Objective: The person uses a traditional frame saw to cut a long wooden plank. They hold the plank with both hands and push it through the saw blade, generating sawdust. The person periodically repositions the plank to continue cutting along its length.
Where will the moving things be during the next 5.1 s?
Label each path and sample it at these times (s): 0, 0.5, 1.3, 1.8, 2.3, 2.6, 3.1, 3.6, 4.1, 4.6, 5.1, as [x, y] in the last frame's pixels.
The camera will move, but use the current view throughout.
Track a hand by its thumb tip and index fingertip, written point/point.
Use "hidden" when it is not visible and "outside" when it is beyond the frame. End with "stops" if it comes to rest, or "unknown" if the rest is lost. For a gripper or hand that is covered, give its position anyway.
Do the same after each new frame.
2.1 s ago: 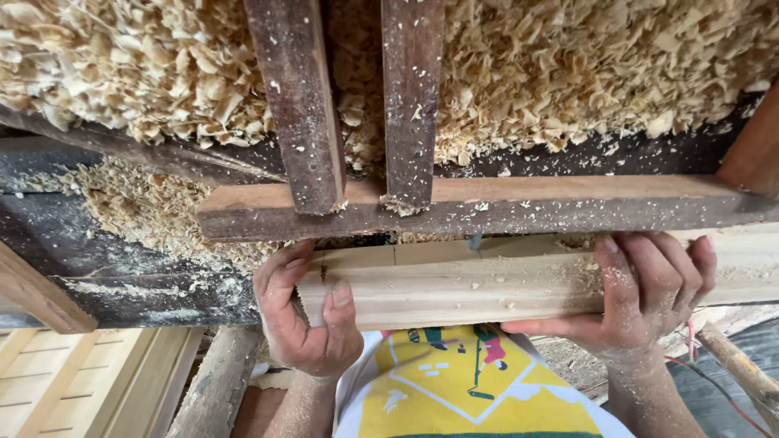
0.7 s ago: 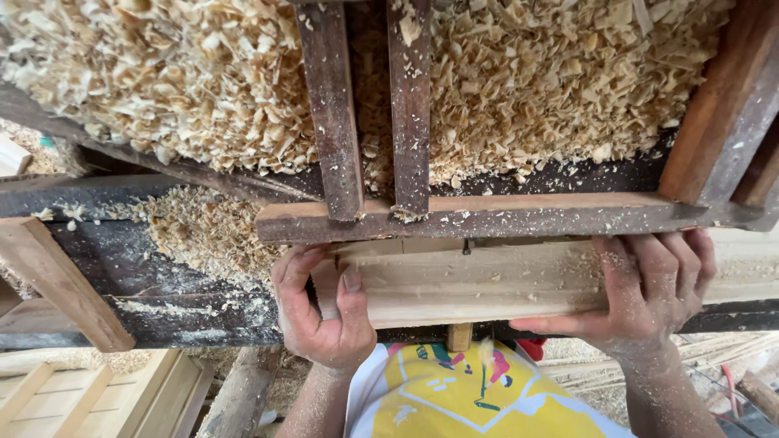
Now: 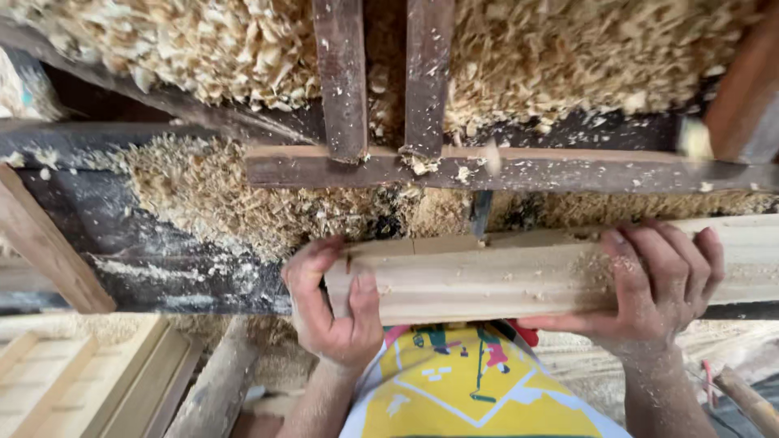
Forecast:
long pale wooden plank: [548, 273] [548, 261] [546, 255] [558, 277] [551, 272] [552, 267] [551, 257] [557, 286] [554, 273] [548, 268] [552, 272]
left hand: [359, 271]/[330, 249] [363, 262]/[330, 236] [356, 243]/[330, 218] [371, 275]/[341, 250] [372, 267]/[341, 241] [373, 264]/[344, 237] [367, 241]/[344, 218] [382, 286]/[354, 261] [381, 272]/[355, 248] [379, 262]/[355, 238] [378, 263]/[352, 236]
right hand: [522, 320]/[607, 247] [518, 314]/[611, 232] [522, 308]/[611, 232] [525, 324]/[613, 246] [528, 316]/[614, 246] [530, 317]/[621, 245] [533, 302]/[625, 232] [535, 330]/[622, 258] [534, 320]/[624, 251] [538, 312]/[634, 256] [542, 312]/[634, 244]

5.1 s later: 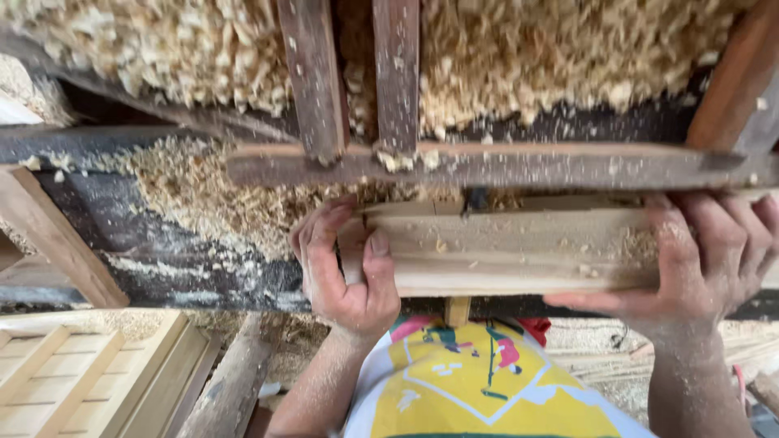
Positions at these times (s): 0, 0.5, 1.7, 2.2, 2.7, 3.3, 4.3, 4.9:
long pale wooden plank: [557, 248] [560, 266] [566, 258] [564, 267] [559, 257] [562, 253] [565, 258] [568, 258]
left hand: [371, 239]/[344, 211] [388, 265]/[361, 241] [383, 244]/[357, 217] [400, 264]/[374, 240] [399, 255]/[375, 231] [399, 249]/[373, 216] [409, 257]/[382, 232] [406, 248]/[380, 222]
right hand: [547, 291]/[649, 217] [549, 309]/[648, 241] [547, 304]/[658, 240] [562, 302]/[661, 232] [565, 296]/[664, 230] [566, 289]/[680, 229] [574, 296]/[680, 230] [574, 291]/[682, 232]

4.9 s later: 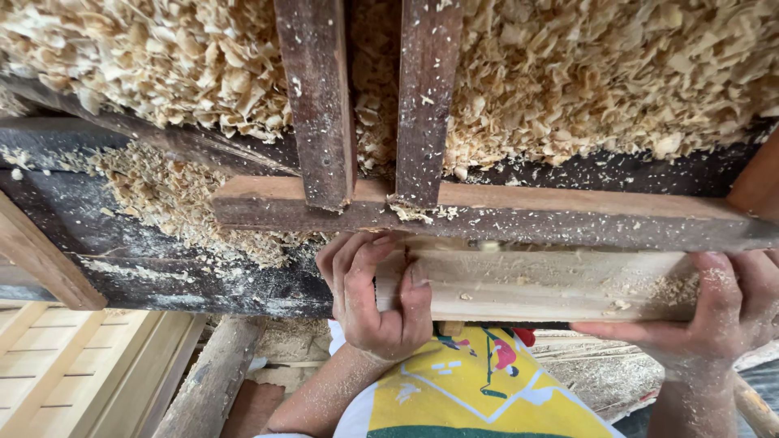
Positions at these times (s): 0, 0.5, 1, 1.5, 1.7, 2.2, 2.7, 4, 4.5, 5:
long pale wooden plank: [577, 285] [580, 284] [587, 302] [574, 295] [561, 299] [560, 283] [567, 297] [562, 312] [554, 300] [543, 319]
left hand: [407, 270]/[380, 244] [484, 354]/[427, 259] [506, 327]/[448, 235] [482, 333]/[434, 257] [470, 325]/[420, 256] [462, 326]/[411, 253] [485, 323]/[429, 233] [464, 331]/[403, 246] [445, 343]/[383, 272] [448, 355]/[380, 281]
right hand: [578, 310]/[696, 258] [536, 322]/[633, 256] [538, 299]/[629, 246] [529, 318]/[623, 253] [521, 321]/[606, 256] [522, 312]/[603, 253] [520, 305]/[611, 240] [509, 324]/[587, 254] [497, 330]/[578, 266] [492, 329]/[569, 268]

